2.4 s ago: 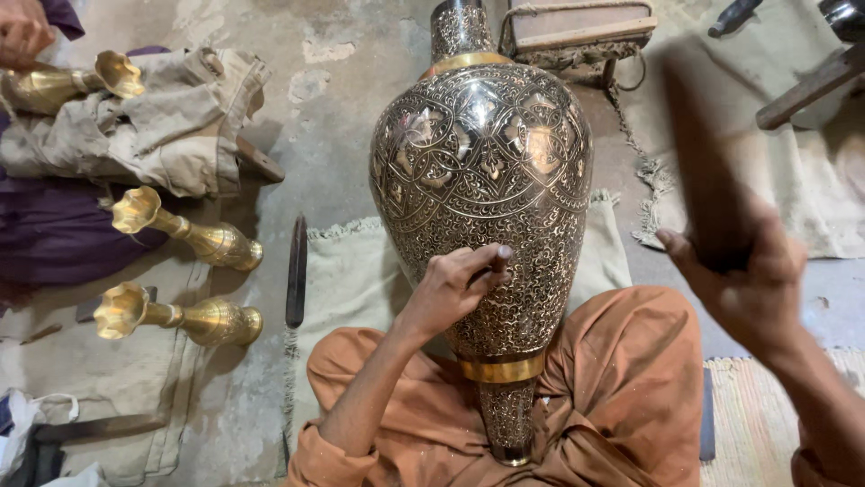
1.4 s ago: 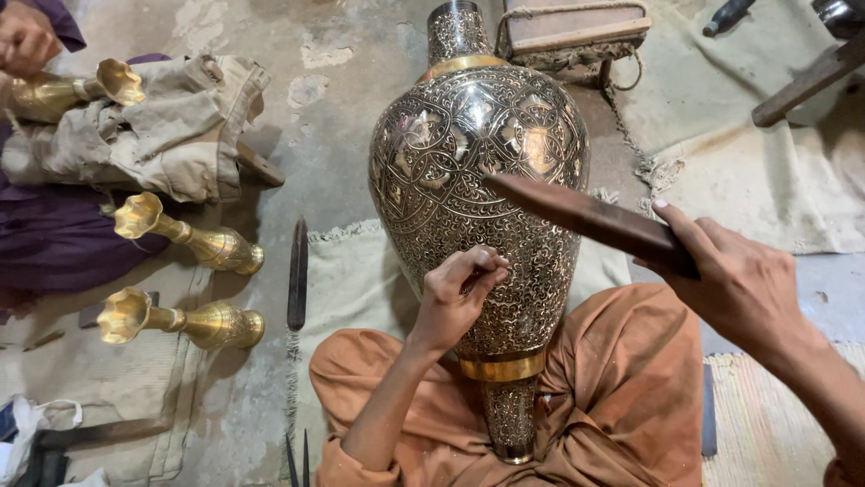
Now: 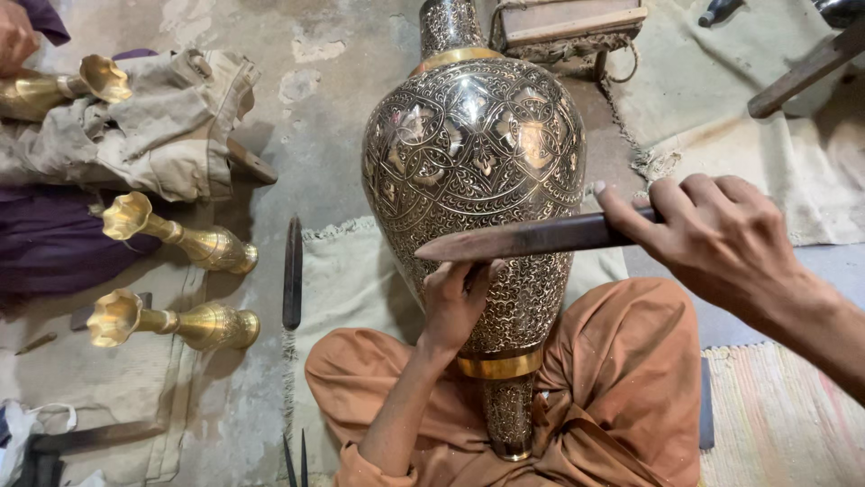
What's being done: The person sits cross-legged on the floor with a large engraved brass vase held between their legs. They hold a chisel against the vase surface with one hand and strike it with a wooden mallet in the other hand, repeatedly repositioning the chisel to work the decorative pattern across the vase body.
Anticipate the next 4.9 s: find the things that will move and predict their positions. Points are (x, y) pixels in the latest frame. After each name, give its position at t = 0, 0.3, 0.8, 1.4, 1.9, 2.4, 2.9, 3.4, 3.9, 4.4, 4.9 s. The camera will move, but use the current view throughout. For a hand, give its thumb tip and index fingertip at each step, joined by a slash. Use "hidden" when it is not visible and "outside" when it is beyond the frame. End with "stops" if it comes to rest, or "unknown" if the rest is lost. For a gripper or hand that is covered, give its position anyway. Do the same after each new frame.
flat dark wooden mallet stick: (541, 237) (529, 217) (559, 191) (525, 224) (573, 194) (613, 201) (650, 177) (545, 240) (588, 235) (607, 232) (556, 260)
small engraving chisel: (472, 276) (476, 264) (479, 265) (483, 261) (487, 259) (492, 256) (499, 253) (496, 259) (506, 256) (509, 260) (497, 251)
left hand: (499, 263)/(491, 253) (497, 264)/(494, 256) (497, 265)/(492, 255) (496, 268)/(493, 250) (494, 268)/(493, 250) (497, 270)/(498, 243) (498, 269)/(504, 241) (498, 267)/(507, 242) (498, 271)/(507, 254) (495, 273)/(512, 250) (498, 275)/(519, 257)
right hand: (649, 209)/(609, 184) (644, 219)/(615, 173) (643, 210)/(653, 149) (623, 228)/(587, 190) (606, 240)/(610, 181) (612, 246)/(628, 192) (629, 225)/(667, 178) (616, 243)/(609, 211) (604, 260)/(615, 218) (598, 266)/(618, 223) (625, 277)/(622, 236)

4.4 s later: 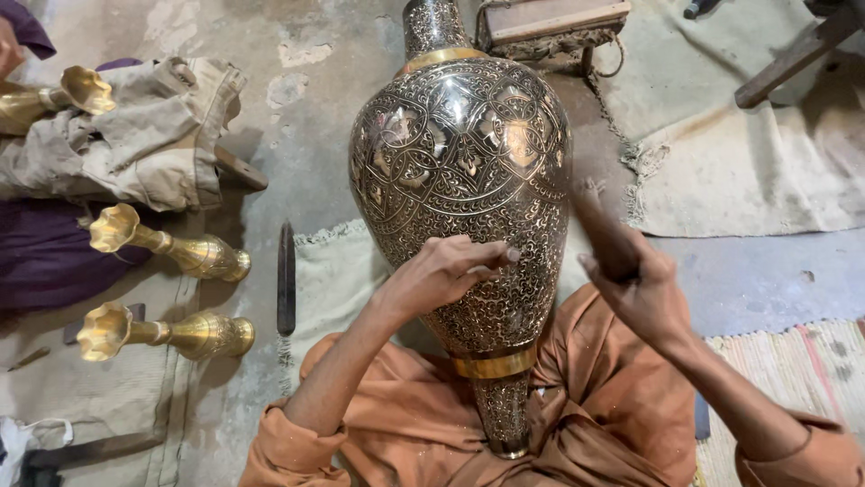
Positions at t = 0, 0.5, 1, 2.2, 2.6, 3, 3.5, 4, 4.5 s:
flat dark wooden mallet stick: (597, 227) (549, 257) (621, 211) (748, 159) (623, 223) (601, 255) (688, 274) (720, 245) (742, 166)
small engraving chisel: (501, 258) (489, 250) (475, 240) (502, 238) (502, 240) (477, 238) (446, 236) (520, 224) (527, 226)
left hand: (488, 271)/(504, 248) (490, 273)/(511, 255) (491, 263)/(488, 232) (496, 260)/(513, 225) (491, 256)/(512, 230) (486, 250)/(494, 232) (465, 250)/(454, 234) (520, 251)/(532, 213) (514, 248)/(534, 216)
right hand: (590, 262)/(608, 217) (618, 271)/(613, 230) (617, 276)/(641, 233) (643, 223)/(675, 179) (631, 242)/(637, 209) (641, 295)/(653, 248) (658, 335)/(671, 331) (680, 328)/(696, 314) (667, 263)/(713, 232)

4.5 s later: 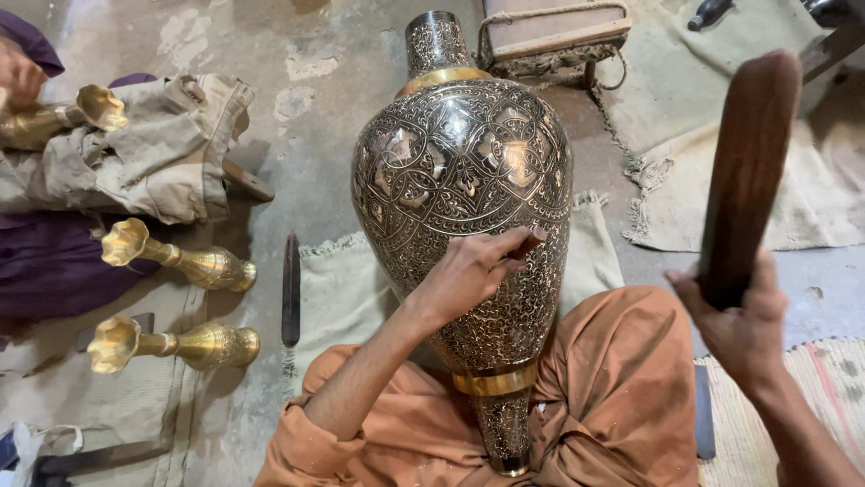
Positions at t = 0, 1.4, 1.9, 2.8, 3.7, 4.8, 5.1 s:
flat dark wooden mallet stick: (746, 183) (762, 168) (737, 183) (632, 230) (623, 232) (570, 219) (584, 219)
small engraving chisel: (528, 242) (529, 242) (532, 244) (536, 246) (499, 248) (503, 242) (509, 235)
left hand: (515, 263)/(535, 232) (518, 263)/(537, 232) (519, 263)/(542, 233) (523, 263)/(544, 237) (509, 259)/(506, 239) (504, 254)/(506, 231) (517, 251)/(519, 218)
right hand: (670, 279)/(717, 249) (670, 258)/(707, 233) (646, 270)/(675, 225) (647, 277)/(690, 229) (697, 284)/(686, 233) (658, 247)/(639, 197) (683, 252)/(667, 194)

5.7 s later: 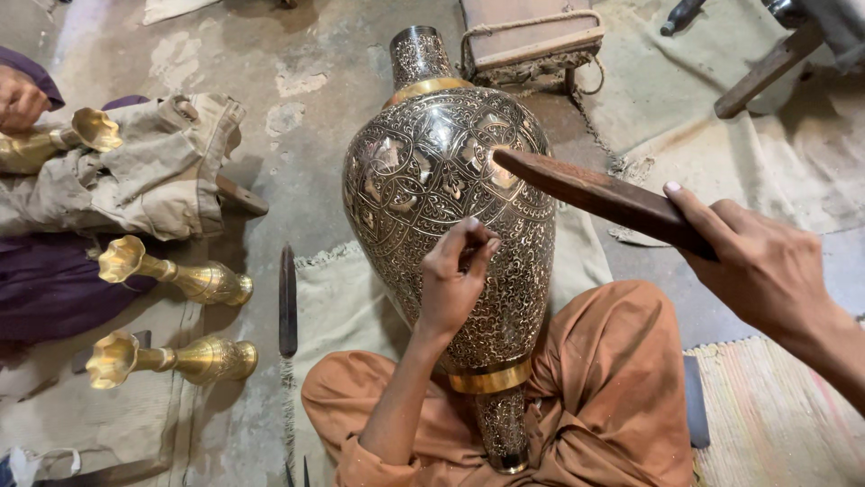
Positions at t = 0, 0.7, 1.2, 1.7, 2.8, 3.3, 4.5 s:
flat dark wooden mallet stick: (605, 199) (529, 217) (577, 110) (512, 201) (597, 183) (571, 178) (611, 186)
small engraving chisel: (472, 239) (475, 256) (475, 248) (479, 247) (503, 208) (505, 210) (511, 211)
left hand: (493, 242)/(489, 227) (493, 240)/(486, 232) (496, 243)/(483, 226) (493, 239)/(489, 227) (509, 228)/(512, 196) (507, 228)/(503, 199) (511, 231)/(520, 203)
right hand: (686, 243)/(672, 190) (640, 208)/(592, 176) (611, 191)/(644, 124) (596, 215)/(569, 172) (651, 229)/(664, 183) (628, 210)/(641, 159) (618, 228)/(627, 175)

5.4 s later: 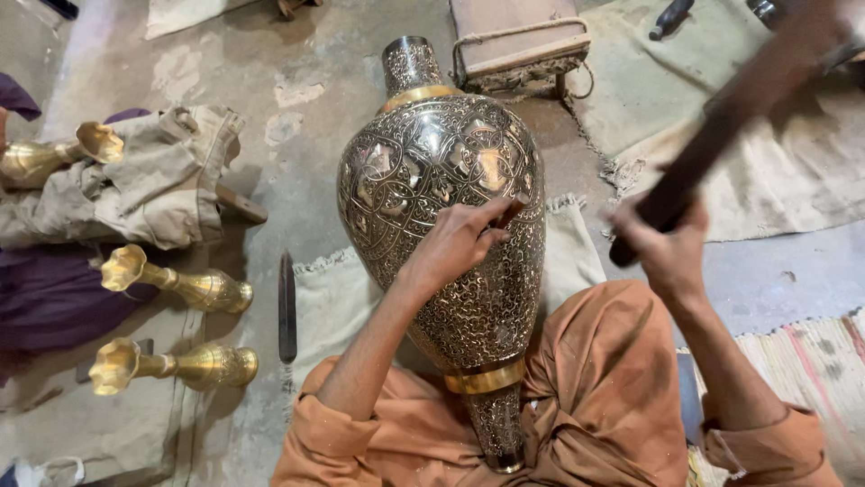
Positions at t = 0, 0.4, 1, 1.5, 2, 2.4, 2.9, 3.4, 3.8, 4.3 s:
flat dark wooden mallet stick: (716, 133) (588, 192) (574, 207) (676, 168) (573, 218) (647, 297) (617, 332) (603, 381) stops
small engraving chisel: (511, 211) (511, 215) (521, 214) (525, 217) (521, 222) (323, 246) (369, 296) (371, 278) hidden hidden
left hand: (504, 234)/(518, 202) (507, 232)/(521, 203) (508, 235)/(526, 209) (513, 235)/(530, 210) (512, 233)/(532, 214) (345, 241)/(326, 228) (368, 271)/(370, 271) (374, 256)/(385, 250) (386, 259)/(403, 255) (370, 254)/(395, 246)
right hand: (616, 204)/(662, 162) (590, 233)/(625, 180) (590, 256)/(611, 207) (597, 243)/(638, 202) (603, 256)/(617, 211) (606, 333)/(629, 319) (611, 376)/(640, 337) (576, 308)/(591, 264) (601, 160)/(549, 177) (555, 162)/(517, 168)

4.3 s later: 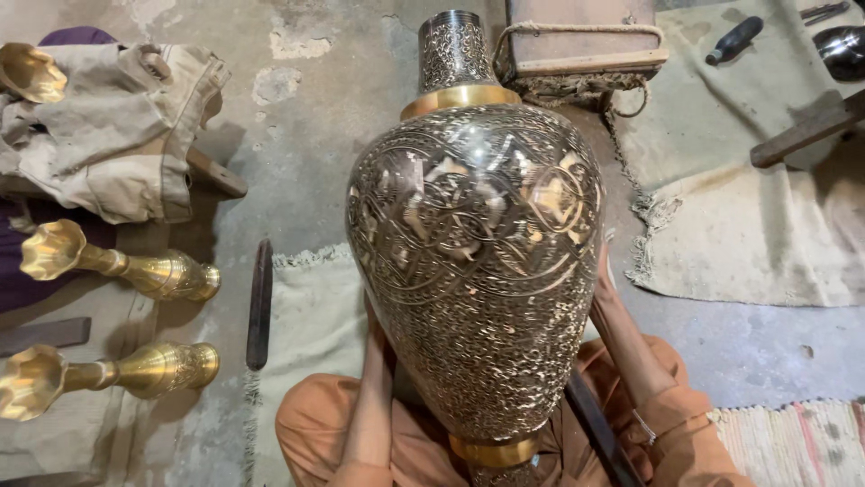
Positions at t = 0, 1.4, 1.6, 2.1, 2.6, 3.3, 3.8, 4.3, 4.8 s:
flat dark wooden mallet stick: (600, 430) (590, 415) (602, 407) (729, 363) (701, 329) (660, 275) (554, 309) (551, 304) (555, 294)
small engraving chisel: hidden hidden (367, 343) (478, 305) (498, 292) (503, 315) (495, 328) (491, 326) (491, 319)
left hand: (365, 259)/(393, 250) (308, 360)/(302, 354) (381, 344)/(372, 341) (497, 315)/(479, 291) (522, 303)/(513, 272) (518, 305)/(504, 285) (509, 300)/(506, 291) stops
right hand: (593, 191)/(543, 187) (587, 448)/(602, 391) (615, 422)/(616, 387) (672, 431)/(673, 411) (696, 426)/(709, 386) (744, 350)/(795, 292) (681, 321)/(651, 295) (673, 309)/(643, 278) (676, 312)/(640, 276)

